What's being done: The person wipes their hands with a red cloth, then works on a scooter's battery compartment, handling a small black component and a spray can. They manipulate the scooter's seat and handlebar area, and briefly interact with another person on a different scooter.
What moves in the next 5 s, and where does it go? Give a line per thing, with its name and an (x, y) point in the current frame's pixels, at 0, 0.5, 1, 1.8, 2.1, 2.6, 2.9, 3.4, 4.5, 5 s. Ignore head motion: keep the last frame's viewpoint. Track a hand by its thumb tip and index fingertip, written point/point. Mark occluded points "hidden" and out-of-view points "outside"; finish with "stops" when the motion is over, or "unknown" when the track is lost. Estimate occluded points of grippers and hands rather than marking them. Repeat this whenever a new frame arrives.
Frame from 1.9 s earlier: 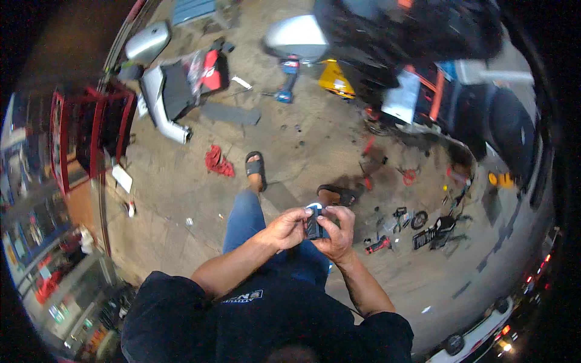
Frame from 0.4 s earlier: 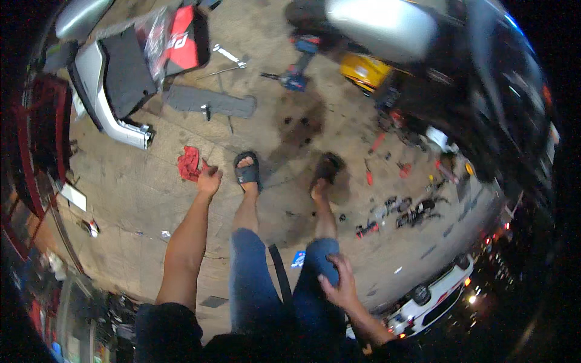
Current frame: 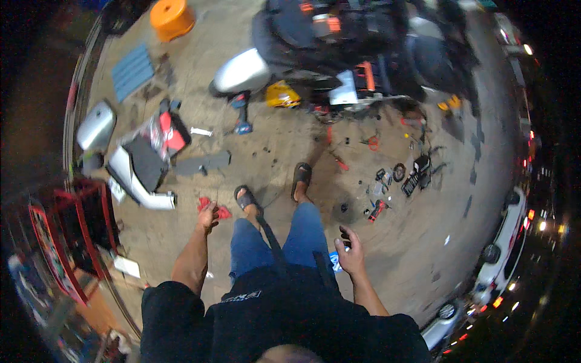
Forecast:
red cloth: (214, 209) (214, 209) (214, 209) (214, 209) (214, 209) (214, 209) (255, 240) (262, 200) (348, 191) (367, 184)
left hand: (214, 201)/(216, 205) (288, 136)/(324, 129) (222, 203)/(213, 209) (236, 250)/(230, 249) (235, 261)/(224, 260) (226, 219)/(223, 217) (243, 252)/(243, 245) (268, 248)/(287, 240) (356, 242)/(352, 212) (393, 229)/(389, 215)
right hand: (337, 239)/(342, 226) (405, 184)/(386, 174) (373, 258)/(364, 257) (367, 237)/(364, 240) (365, 237)/(364, 230) (307, 251)/(309, 244) (243, 235)/(244, 231) (274, 228)/(272, 216) (398, 229)/(390, 218) (389, 202)/(391, 190)

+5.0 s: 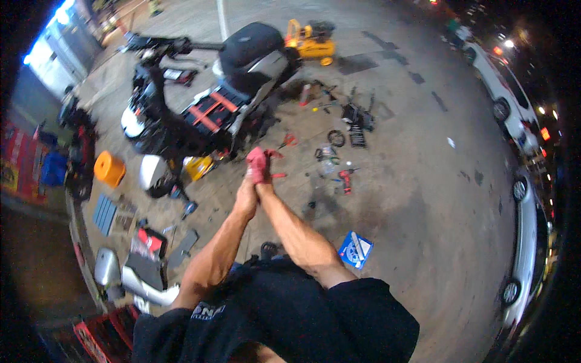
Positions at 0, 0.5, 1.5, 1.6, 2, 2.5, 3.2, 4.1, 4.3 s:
red cloth: (258, 165) (272, 155) (257, 172) (242, 165) (244, 172) (242, 207) (281, 170) (339, 164) (338, 154)
left hand: (250, 168)/(257, 165) (258, 181)/(271, 178) (219, 229)/(233, 198) (222, 224)/(228, 180) (208, 187)/(224, 174) (236, 166)/(238, 151) (283, 160)/(279, 155) (357, 168)/(354, 157) (357, 146)/(356, 140)
right hand: (244, 157)/(248, 149) (274, 153)/(269, 153) (241, 159)/(238, 143) (231, 164)/(229, 150) (230, 181)/(231, 174) (233, 182)/(223, 180) (291, 170)/(277, 167) (347, 164)/(340, 159) (347, 146)/(344, 145)

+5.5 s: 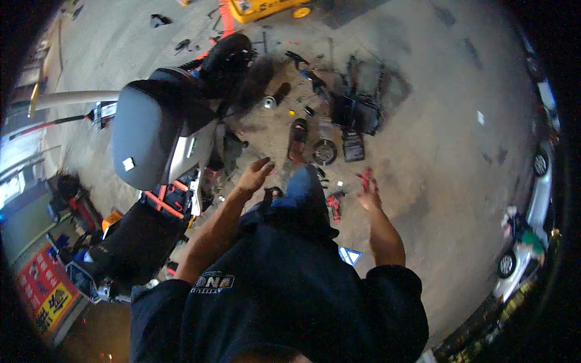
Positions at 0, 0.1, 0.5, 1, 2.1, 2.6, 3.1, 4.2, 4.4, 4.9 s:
red cloth: (366, 180) (378, 190) (370, 171) (359, 146) stops
scooter rear wheel: (227, 56) (227, 56) (227, 56) (227, 56) (237, 69) (229, 66) (223, 62) (221, 59) (221, 59) (229, 65)
left hand: (271, 165)/(270, 161) (245, 161)/(244, 161) (230, 158)/(236, 165) (159, 59)/(160, 52) (149, 31)/(150, 36) (155, 24)/(153, 33) (154, 30)/(152, 37) (156, 33)/(153, 37) (155, 42)/(152, 44) (150, 48)/(150, 51)
right hand: (355, 189)/(364, 179) (368, 194)/(379, 188) (305, 104)/(310, 99) (241, 60)/(244, 55) (240, 40)/(245, 37) (227, 50)/(232, 41) (213, 80)/(213, 81) (219, 74)/(216, 72) (250, 69)/(250, 70) (245, 38)/(251, 32)

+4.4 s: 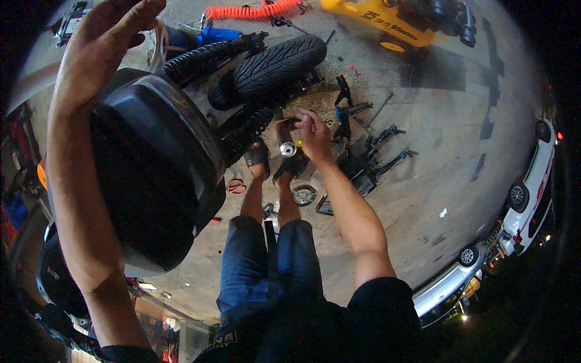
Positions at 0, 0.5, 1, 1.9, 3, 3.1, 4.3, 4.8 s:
scooter rear wheel: (271, 69) (271, 68) (266, 70) (282, 68) (282, 68) (282, 68) hidden hidden
scooter handlebar: (59, 325) (59, 325) (59, 325) (59, 325) (69, 335) (69, 336) (84, 341) (84, 341)
left hand: (163, 1)/outside (143, 10)/(142, 7) outside outside (104, 326)/(110, 335) (104, 327)/(109, 336) (253, 309)/(255, 304) (197, 307)/(198, 304)
right hand: (303, 116)/(299, 110) (323, 51)/(334, 43) (278, 75)/(285, 58) (361, 196)/(362, 194) (349, 159)/(348, 158) (347, 162)/(348, 159) (142, 252)/(135, 242) (186, 259)/(186, 250)

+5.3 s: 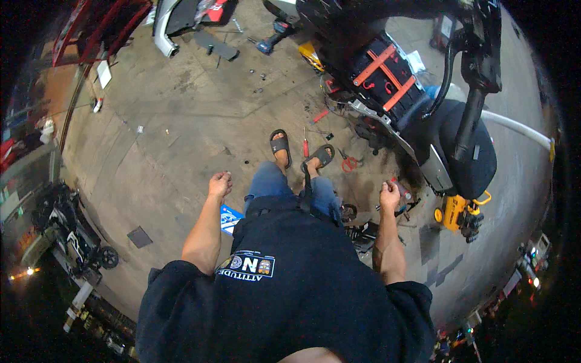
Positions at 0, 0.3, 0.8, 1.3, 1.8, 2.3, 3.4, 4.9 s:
small black rectangular cover: (330, 136) (330, 136) (330, 136) (330, 136) (330, 136) (330, 136) (330, 136) (338, 146)
left hand: (229, 172)/(229, 172) (229, 167)/(228, 167) (232, 177)/(228, 174) (247, 180)/(244, 177) (239, 188)/(237, 186) (235, 184)/(228, 179) (240, 171)/(233, 165) (281, 150)/(276, 151)
right hand: (385, 182)/(388, 181) (412, 174)/(416, 173) (466, 151)/(470, 150) (470, 147)/(475, 146) (478, 152)/(479, 152) (469, 146)/(476, 146) (437, 190)/(440, 191) (334, 147)/(334, 145)

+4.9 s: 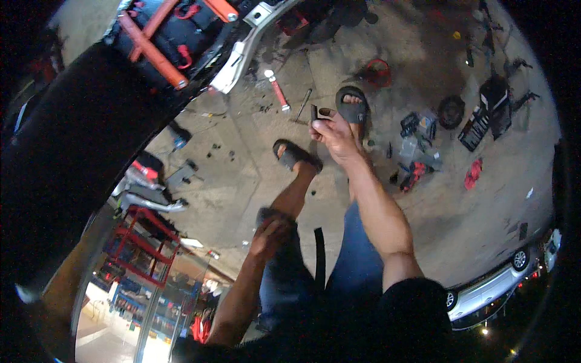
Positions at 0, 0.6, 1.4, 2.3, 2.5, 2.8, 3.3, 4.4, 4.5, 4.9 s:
left hand: (275, 225)/(281, 218) outside outside unknown

